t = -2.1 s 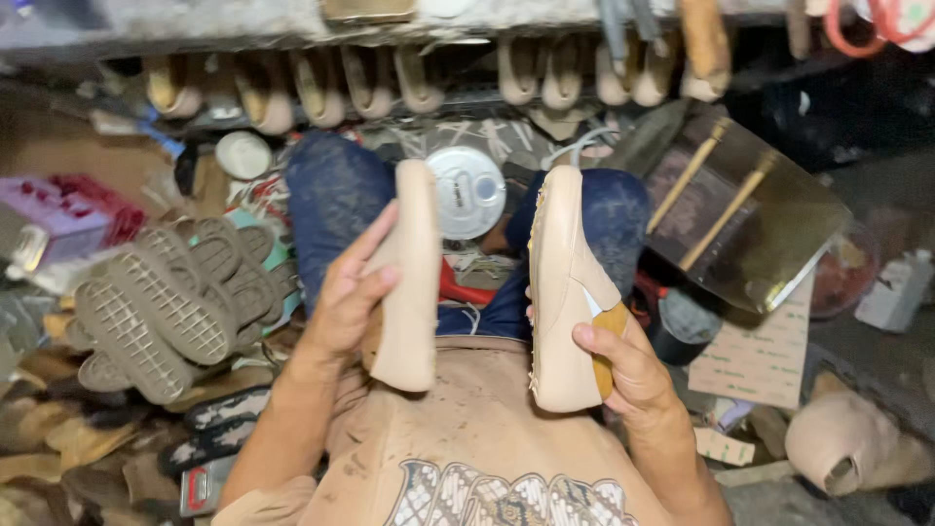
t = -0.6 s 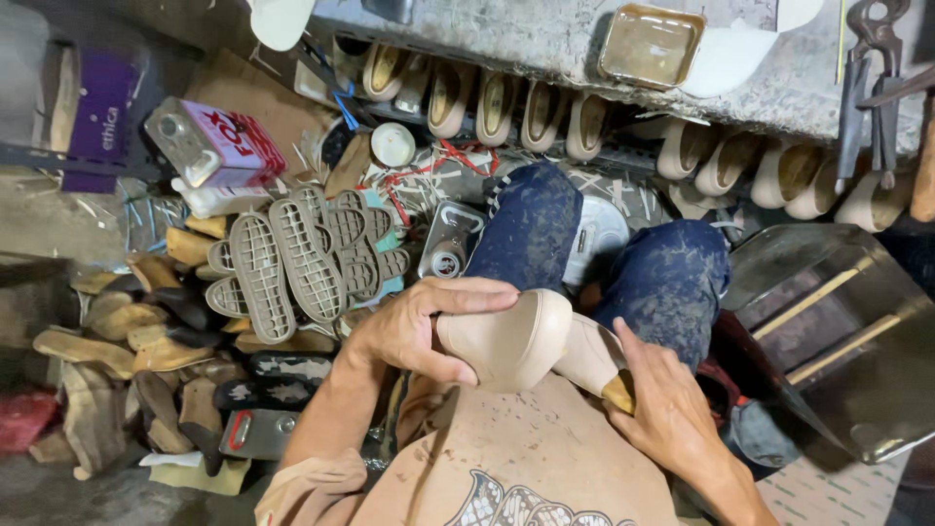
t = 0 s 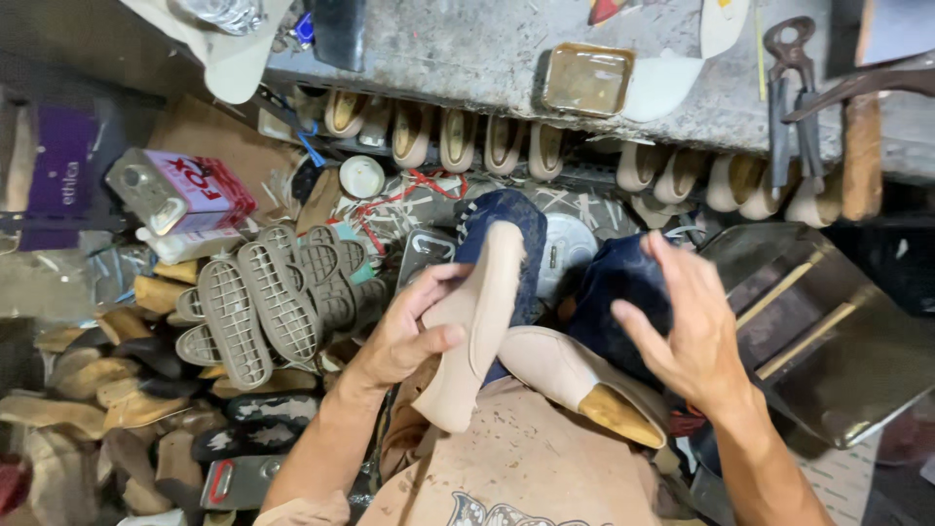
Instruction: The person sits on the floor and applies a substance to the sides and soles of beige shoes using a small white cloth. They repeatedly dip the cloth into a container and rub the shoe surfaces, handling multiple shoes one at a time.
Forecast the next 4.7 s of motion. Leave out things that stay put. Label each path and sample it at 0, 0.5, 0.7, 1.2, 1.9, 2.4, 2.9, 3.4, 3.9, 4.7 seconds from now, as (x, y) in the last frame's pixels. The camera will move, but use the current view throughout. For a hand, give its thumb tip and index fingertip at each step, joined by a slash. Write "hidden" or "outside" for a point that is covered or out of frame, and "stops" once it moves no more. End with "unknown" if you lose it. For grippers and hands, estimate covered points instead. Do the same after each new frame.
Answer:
beige slip-on shoe on a wooden last: (470, 324) (487, 268) (487, 243) (512, 224) (526, 257) (502, 240) (499, 195) (525, 213) (537, 219) (528, 239)
left hand: (459, 343)/(469, 278) (481, 263)/(476, 214) (481, 232)/(473, 188) (516, 216)/(503, 163) (531, 244)/(521, 185) (494, 239)/(491, 197) (485, 191)/(482, 148) (516, 216)/(512, 160) (528, 234)/(525, 170) (525, 241)/(522, 186)
right hand: (620, 316)/(657, 248) (572, 131)/(591, 75) (597, 134)/(611, 88) (594, 242)/(601, 183) (568, 351)/(552, 305) (575, 140)/(588, 74) (613, 143)/(623, 111) (573, 350)/(549, 304) (593, 327)/(570, 263) (583, 355)/(551, 314)

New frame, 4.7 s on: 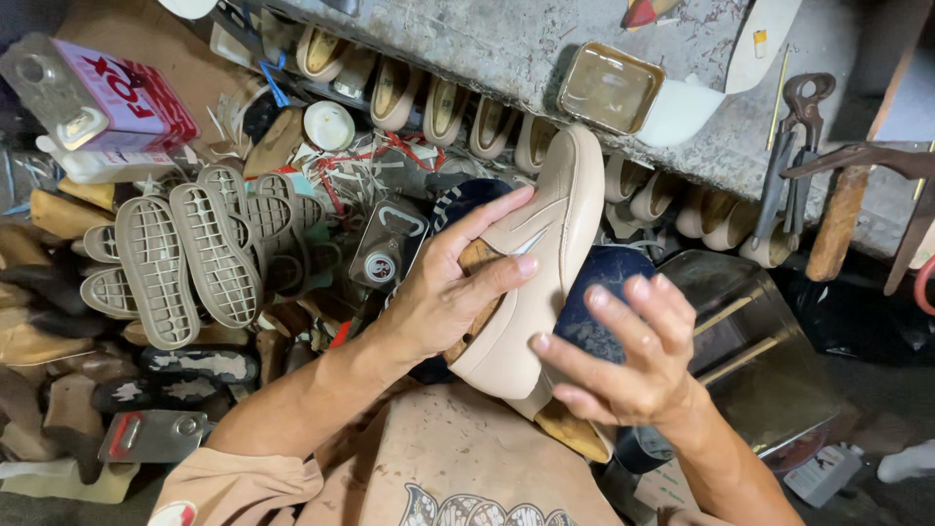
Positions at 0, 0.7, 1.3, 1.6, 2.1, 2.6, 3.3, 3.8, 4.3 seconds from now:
beige slip-on shoe on a wooden last: (532, 266) (492, 235) (507, 221) (514, 230) (524, 246) (508, 276) (532, 285) (474, 246) (481, 228)
left hand: (530, 272)/(533, 202) (485, 220)/(482, 180) (501, 202)/(496, 161) (527, 213)/(513, 164) (542, 226)/(526, 178) (516, 235)/(501, 207) (474, 278)/(499, 280) (447, 197)/(480, 209) (440, 226)/(451, 211)
right hand: (567, 403)/(540, 351) (589, 149)/(617, 87) (611, 230)/(628, 181) (538, 383)/(530, 344) (555, 376)/(539, 313) (542, 409)/(524, 382) (660, 173)/(688, 124) (587, 137)/(611, 92) (646, 179)/(657, 136)

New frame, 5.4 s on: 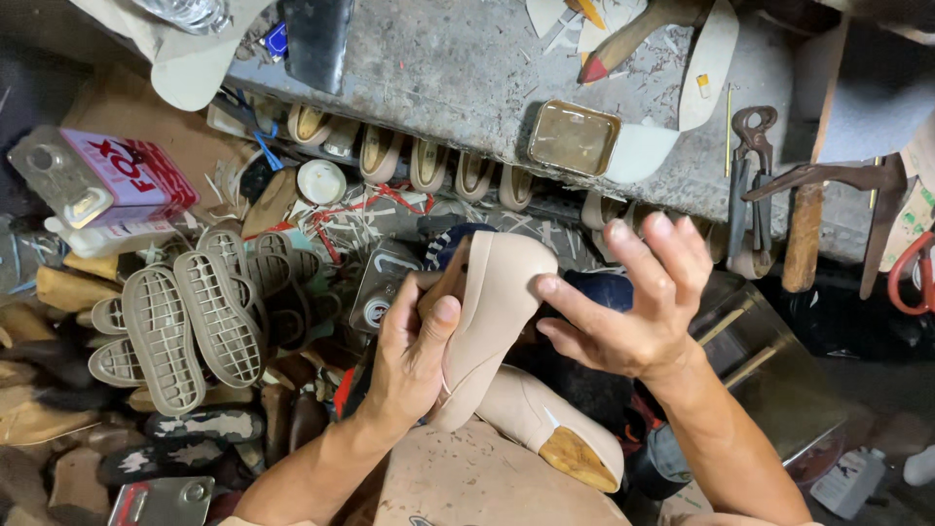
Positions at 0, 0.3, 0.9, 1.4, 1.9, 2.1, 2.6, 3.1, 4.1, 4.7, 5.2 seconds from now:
beige slip-on shoe on a wooden last: (485, 321) (474, 310) (461, 271) (486, 272) (489, 282) (489, 279) (488, 291) (489, 293) (466, 237) (501, 244) (496, 248)
left hand: (452, 312)/(458, 304) (438, 273)/(455, 291) (431, 226)/(450, 238) (463, 232)/(476, 236) (461, 247)/(459, 235) (459, 249)/(442, 234) (461, 259)/(450, 242) (466, 262)/(477, 267) (447, 233)/(488, 248) (477, 260)/(519, 228) (472, 261)/(511, 236)
right hand: (542, 342)/(542, 289) (579, 265)/(592, 208) (590, 181)/(601, 148) (531, 279)/(538, 208) (536, 323)/(527, 275) (534, 331)/(518, 283) (543, 318)/(525, 271) (574, 291)/(547, 244) (587, 191)/(601, 161) (546, 292)/(535, 233) (536, 309)/(528, 246)

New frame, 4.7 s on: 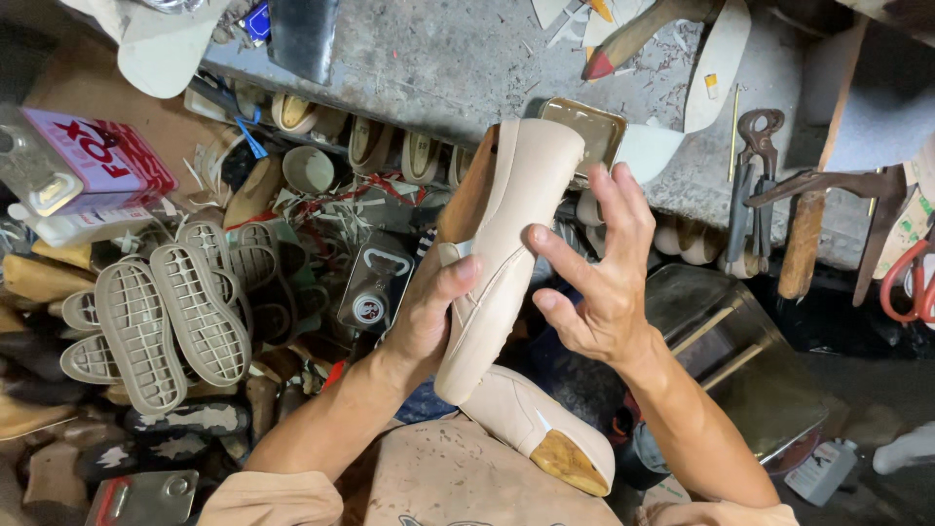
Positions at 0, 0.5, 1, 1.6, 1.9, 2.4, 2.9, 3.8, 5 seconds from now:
beige slip-on shoe on a wooden last: (501, 251) (495, 254) (486, 244) (467, 200) (484, 195) (505, 223) (496, 233) (468, 262) (504, 300)
left hand: (476, 269)/(519, 233) (470, 269)/(511, 239) (465, 264)/(482, 205) (457, 202)/(454, 154) (474, 199)/(472, 163) (495, 234)/(493, 168) (491, 234)/(482, 184) (463, 233)/(463, 207) (510, 254)/(489, 217)
right hand: (546, 302)/(536, 239) (536, 319)/(529, 252) (546, 383)/(509, 323) (579, 183)/(600, 145) (602, 220)/(607, 186) (546, 349)/(539, 282) (526, 413)/(503, 375) (570, 188)/(593, 141) (550, 426)/(542, 363)

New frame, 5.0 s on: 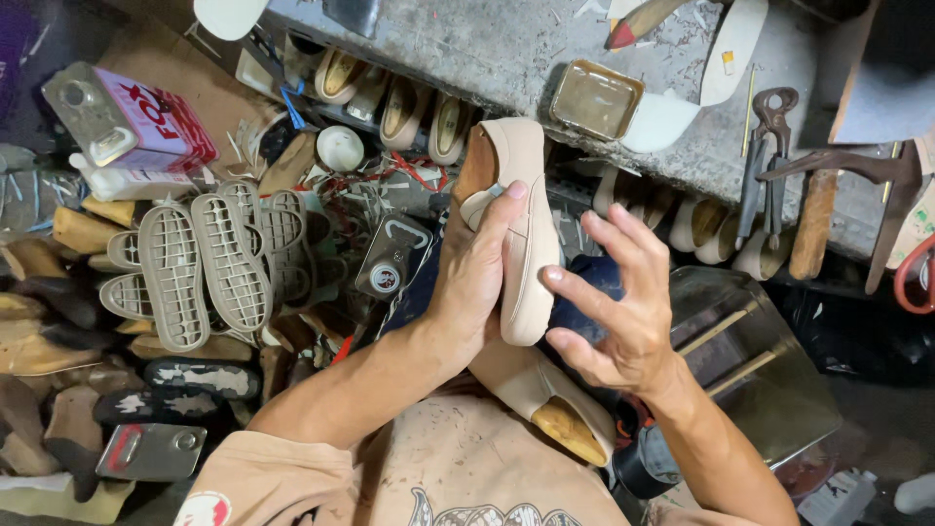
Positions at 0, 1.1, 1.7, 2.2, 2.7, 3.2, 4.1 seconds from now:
beige slip-on shoe on a wooden last: (517, 231) (508, 287) (507, 288) (510, 281) (473, 241) (480, 207) (499, 222)
left hand: (526, 177)/(507, 158) (502, 233)/(499, 241) (500, 240)/(499, 225) (498, 224)/(498, 232) (458, 195)/(464, 207) (460, 159)/(474, 182) (482, 165)/(477, 179)
right hand: (553, 344)/(549, 283) (541, 413)/(534, 349) (561, 430)/(536, 350) (560, 372)/(522, 384) (583, 161)/(604, 103) (610, 152)/(627, 129) (523, 296)/(507, 242)

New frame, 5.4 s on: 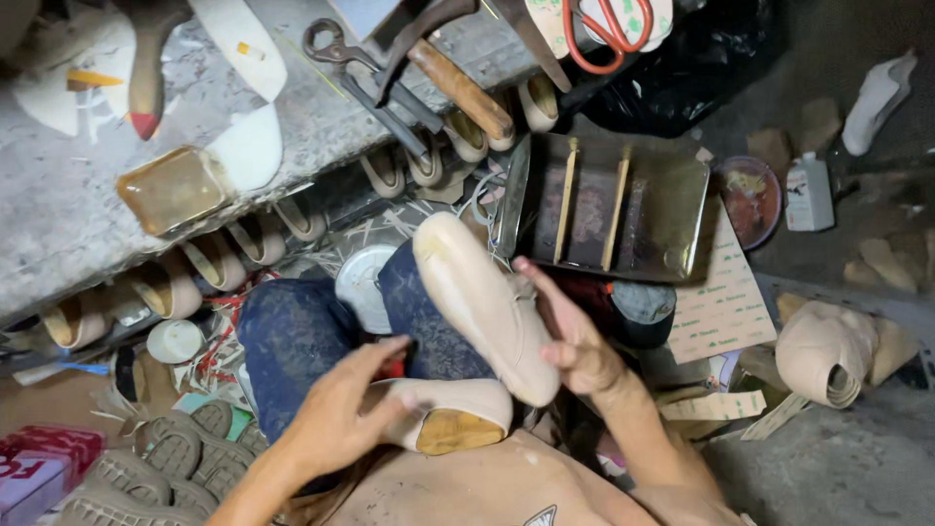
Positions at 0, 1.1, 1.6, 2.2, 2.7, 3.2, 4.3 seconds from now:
beige slip-on shoe on a wooden last: (485, 307) (592, 106) (586, 97) (580, 85) (580, 85) hidden hidden
beige slip-on shoe on a wooden last: (441, 415) hidden hidden (302, 470) (370, 474) (270, 423) (245, 397)
right hand: (552, 362)/(515, 271) (596, 89)/(589, 93) unknown

